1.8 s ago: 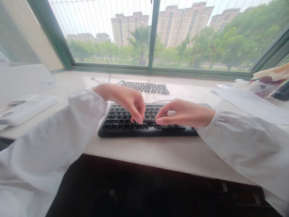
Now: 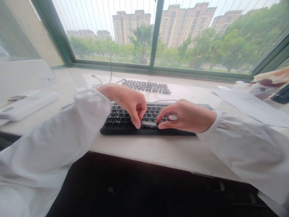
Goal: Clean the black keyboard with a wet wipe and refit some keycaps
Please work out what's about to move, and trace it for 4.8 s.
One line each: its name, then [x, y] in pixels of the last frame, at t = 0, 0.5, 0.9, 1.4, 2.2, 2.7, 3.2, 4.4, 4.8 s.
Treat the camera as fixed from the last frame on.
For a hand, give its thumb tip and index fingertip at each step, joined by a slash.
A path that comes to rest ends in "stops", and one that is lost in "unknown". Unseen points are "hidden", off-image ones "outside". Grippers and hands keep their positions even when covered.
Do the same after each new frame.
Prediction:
left hand: [137, 126]/[136, 122] [137, 127]/[134, 121] [138, 128]/[136, 122] [138, 128]/[135, 122] [138, 131]/[134, 119] [138, 131]/[133, 120] [140, 130]/[140, 123] [148, 127]/[144, 123] [147, 126]/[144, 123]

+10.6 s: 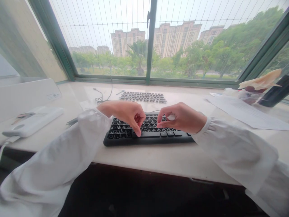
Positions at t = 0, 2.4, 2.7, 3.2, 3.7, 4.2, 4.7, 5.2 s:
small black keycap: hidden hidden hidden [133, 100] [146, 96] [158, 103] [159, 101] [135, 128]
white wet wipe: [171, 118] hidden hidden [169, 107] [170, 104] [172, 101] [167, 102] [155, 118]
left hand: [141, 136]/[136, 128] [126, 100]/[119, 105] [132, 100]/[130, 102] [133, 101]/[134, 101] [146, 98]/[145, 95] [157, 105]/[157, 102] [159, 104]/[159, 102] [134, 128]/[134, 126]

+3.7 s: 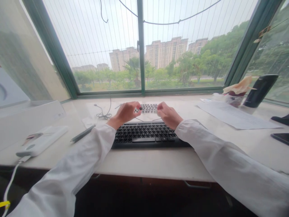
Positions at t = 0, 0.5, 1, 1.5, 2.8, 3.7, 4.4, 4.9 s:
small black keycap: [140, 108] [149, 115] [150, 113] [131, 139] stops
white wet wipe: [161, 114] [161, 112] [156, 114] [148, 128] [147, 133] stops
left hand: [140, 111]/[140, 108] [149, 117]/[149, 114] [150, 116]/[150, 114] [130, 139]/[130, 137] [129, 141]/[128, 139] [130, 142]/[130, 138] [130, 142]/[130, 139] [131, 142]/[131, 140]
right hand: [158, 110]/[157, 110] [152, 112]/[154, 111] [150, 113]/[150, 114] [145, 127]/[145, 128] [145, 133]/[144, 134] stops

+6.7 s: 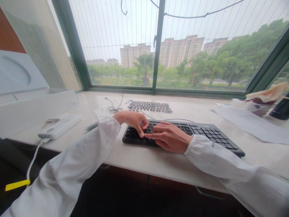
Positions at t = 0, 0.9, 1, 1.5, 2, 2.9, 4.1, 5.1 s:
black keyboard: [180, 134] [180, 134] [180, 134] [180, 134] [180, 134] [180, 134] [209, 140] [142, 56]
white wet wipe: hidden hidden hidden hidden hidden [208, 104] hidden [186, 108]
left hand: [142, 137]/[140, 129] [142, 138]/[140, 130] [142, 139]/[140, 130] [141, 139]/[141, 131] [142, 138]/[141, 132] [147, 118]/[144, 116] [199, 156]/[202, 125] [139, 69]/[115, 42]
right hand: [155, 139]/[145, 137] [151, 139]/[147, 139] [151, 139]/[146, 138] [153, 142]/[144, 137] [152, 140]/[144, 141] [201, 105]/[203, 100] [217, 106]/[220, 108] [186, 109]/[184, 110]

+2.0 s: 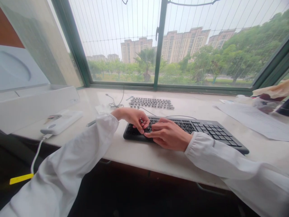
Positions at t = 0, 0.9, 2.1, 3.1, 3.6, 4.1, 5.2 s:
black keyboard: [182, 131] [182, 131] [208, 136] [143, 44] [137, 116] [133, 162] [139, 155]
white wet wipe: hidden [212, 100] hidden [188, 104] [184, 108] [182, 110] [179, 110]
left hand: [143, 134]/[142, 129] [149, 115]/[146, 112] [201, 153]/[205, 122] [140, 59]/[114, 31] unknown
right hand: [153, 136]/[145, 138] [205, 101]/[207, 96] [222, 103]/[224, 104] [189, 106]/[187, 107] [183, 110]/[181, 111] [181, 112]/[180, 112] [177, 111]/[176, 109]

